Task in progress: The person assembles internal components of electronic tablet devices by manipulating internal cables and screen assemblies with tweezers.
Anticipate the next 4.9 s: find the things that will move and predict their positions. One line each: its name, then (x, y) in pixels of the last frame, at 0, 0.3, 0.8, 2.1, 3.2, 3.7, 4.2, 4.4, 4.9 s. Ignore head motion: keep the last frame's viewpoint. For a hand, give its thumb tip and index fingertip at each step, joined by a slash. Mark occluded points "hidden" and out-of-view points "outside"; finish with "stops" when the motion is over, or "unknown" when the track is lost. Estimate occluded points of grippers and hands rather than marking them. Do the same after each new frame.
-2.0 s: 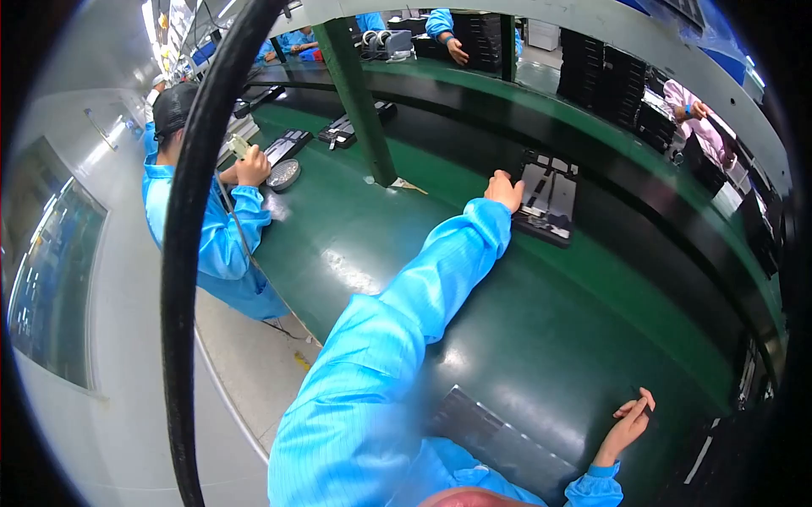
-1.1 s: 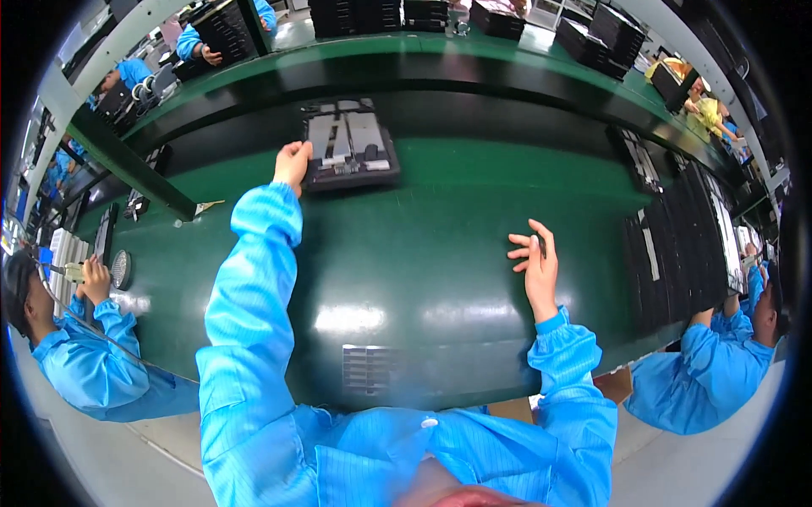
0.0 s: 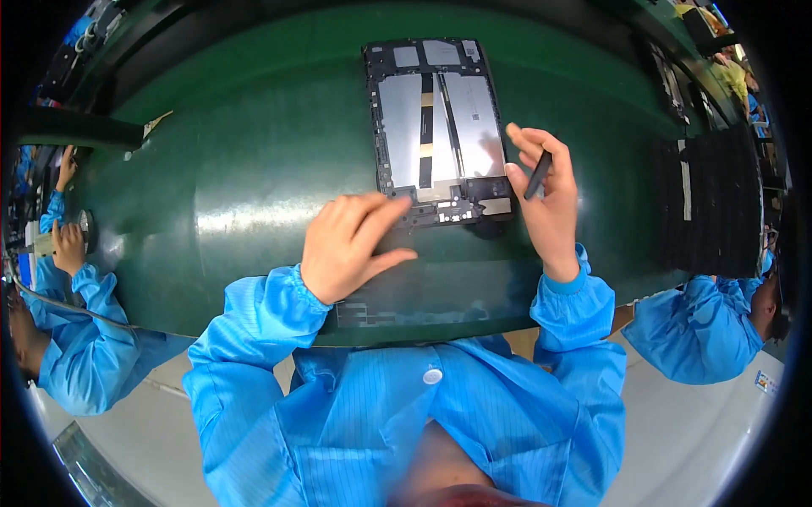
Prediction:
black tweezers: (539, 174) (441, 204) (448, 212) (452, 220) (490, 228) (485, 232) (499, 224) (473, 240) (491, 219)
left hand: (400, 246)/(403, 203) (397, 234)/(402, 226) (402, 231)/(400, 217) (387, 247)/(409, 228) (386, 247)/(413, 224) (385, 250)/(415, 224) (381, 252)/(409, 230) (382, 253)/(407, 230) (392, 265)/(409, 246)
right hand: (501, 170)/(517, 133) (424, 225)/(416, 203) (421, 228)/(419, 201) (432, 228)/(424, 199) (462, 227)/(447, 204) (454, 232)/(451, 217) (476, 217)/(468, 206) (446, 240)/(438, 225) (465, 221)/(453, 220)

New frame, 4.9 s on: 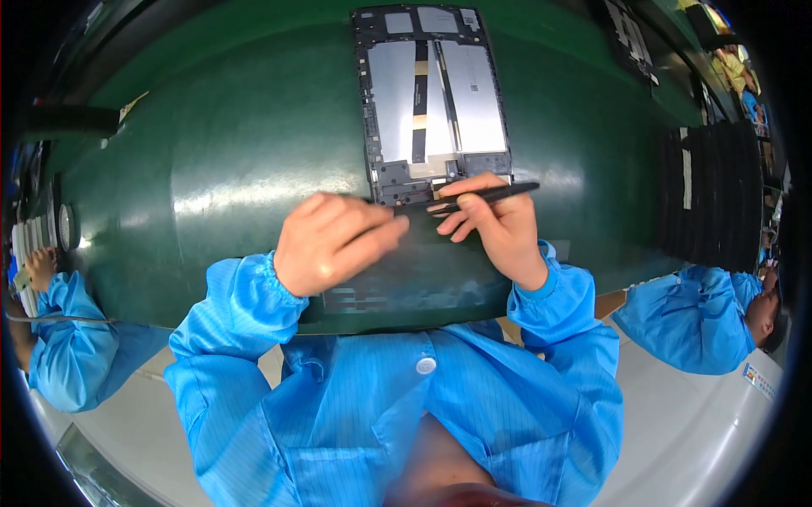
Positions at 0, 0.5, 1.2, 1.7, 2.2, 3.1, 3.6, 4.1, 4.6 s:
black tweezers: (485, 195) (493, 202) (460, 219) (476, 210) (440, 135) (427, 137) (452, 130) (473, 149) (476, 154)
left hand: (376, 245)/(395, 225) (401, 272)/(428, 251) (382, 286)/(411, 265) (385, 284)/(408, 264) (365, 228)/(385, 212) unknown
right hand: (455, 197)/(443, 197) (466, 207)/(452, 205) (436, 229)/(443, 217) (458, 208)/(464, 204) (418, 137)/(425, 141) (405, 138)/(411, 140) (425, 134)/(430, 138) (450, 151)/(458, 149) (453, 154)/(465, 153)

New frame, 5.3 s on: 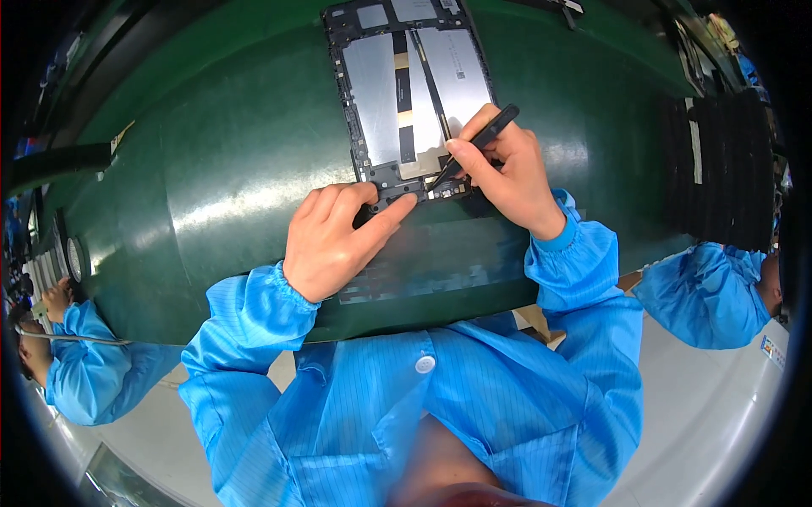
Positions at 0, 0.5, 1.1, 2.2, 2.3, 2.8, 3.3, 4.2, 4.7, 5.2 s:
black tweezers: (475, 146) (488, 138) (538, 53) (552, 154) (549, 164) (545, 166) (450, 179) (428, 174) (422, 179) (421, 180)
open tablet screen assembly: (411, 99) (416, 97) outside (120, 73) stops
open tablet screen assembly: (548, 4) (548, 4) (548, 4) (454, 94) (448, 104) (425, 113) (432, 113) (425, 103) stops
left hand: (378, 225)/(404, 203) (369, 225)/(397, 202) (279, 38)/(284, 12) (381, 196)/(366, 129) (378, 212)/(364, 144) (372, 219)/(356, 162) (377, 204)/(378, 193) (378, 210)/(374, 199) (365, 217)/(373, 202) (348, 236)/(381, 205)
right hand: (448, 147)/(460, 147) (469, 128)/(476, 133) (538, 41)/(510, 34) (515, 180)/(529, 118) (512, 203)/(527, 133) (504, 199)/(521, 143) (426, 200)/(417, 162) (399, 201)/(392, 168) stops

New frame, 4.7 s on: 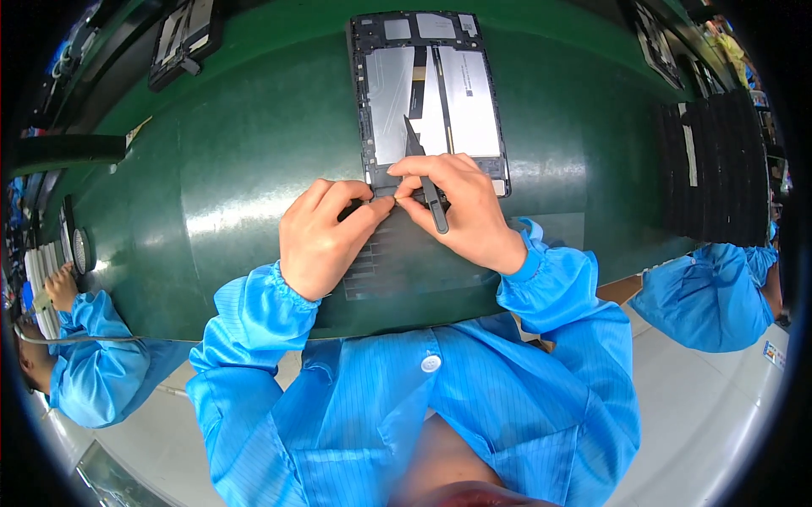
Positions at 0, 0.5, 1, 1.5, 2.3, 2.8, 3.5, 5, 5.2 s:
black tweezers: (426, 180) (425, 181) (463, 207) (477, 197) (455, 222) (480, 229) (449, 219) (420, 140) (422, 141)
left hand: (372, 216)/(380, 202) (356, 234)/(388, 205) (368, 222)/(387, 199) (367, 223)/(387, 201) (356, 233)/(381, 206) (389, 281)/(414, 259) (387, 282)/(412, 254) unknown
right hand: (406, 202)/(395, 171) (407, 199)/(396, 167) (444, 209)/(425, 182) (452, 196)/(439, 185) (430, 218)/(412, 201) (467, 233)/(451, 224) (427, 231)/(436, 219) (398, 140)/(409, 144) (399, 141)/(409, 145)

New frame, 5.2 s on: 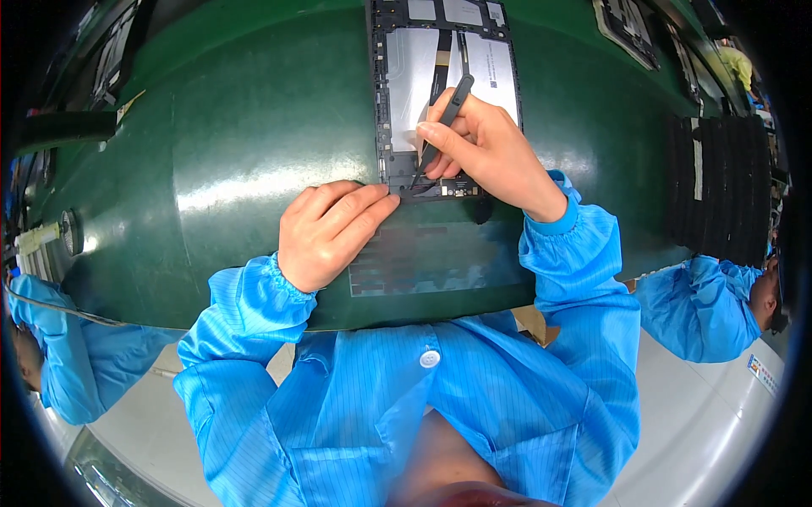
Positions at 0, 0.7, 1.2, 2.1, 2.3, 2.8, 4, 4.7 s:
black tweezers: (443, 129) (491, 149) (488, 146) (484, 146) (496, 145) (550, 80) (590, 91) (553, 182)
open tablet screen assembly: (447, 95) (448, 90) (449, 90) (446, 91) (448, 89) outside outside outside
open tablet screen assembly: (624, 29) (624, 29) (624, 29) (624, 29) (624, 29) (624, 29) (528, 29) (456, 100)
left hand: (367, 219)/(388, 198) (363, 224)/(401, 196) (364, 223)/(404, 196) (373, 217)/(414, 193) (371, 210)/(411, 191) (385, 125)/(409, 82) (440, 56)/(429, 28) (378, 211)/(378, 155)
right hand: (420, 128)/(428, 132) (473, 148)/(476, 143) (465, 146)/(471, 146) (461, 142)/(469, 147) (476, 137)/(484, 142) (549, 68)/(513, 57) (571, 86)/(581, 64) (509, 197)/(533, 156)

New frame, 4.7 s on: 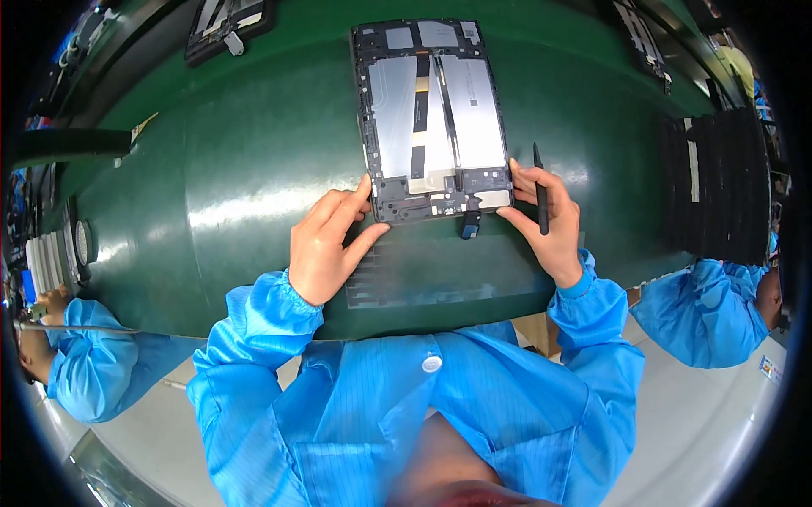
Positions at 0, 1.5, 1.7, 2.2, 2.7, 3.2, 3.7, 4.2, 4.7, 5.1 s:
black tweezers: (540, 193) (477, 192) (467, 197) (440, 189) (440, 192) (445, 188) (442, 189) stops
left hand: (374, 228)/(371, 176) (353, 328)/(358, 317) (354, 330)/(360, 319) (378, 228)/(394, 205) (389, 208)/(390, 200) (392, 215)/(391, 195) (392, 218)/(391, 203) (387, 223)/(390, 212) (360, 237)/(394, 211) (364, 235)/(403, 209)
right hand: (499, 210)/(519, 169) (450, 193)/(447, 174) (444, 202)/(440, 179) (422, 203)/(415, 173) (418, 210)/(411, 173) (414, 206)/(414, 169) (415, 210)/(412, 176) stops

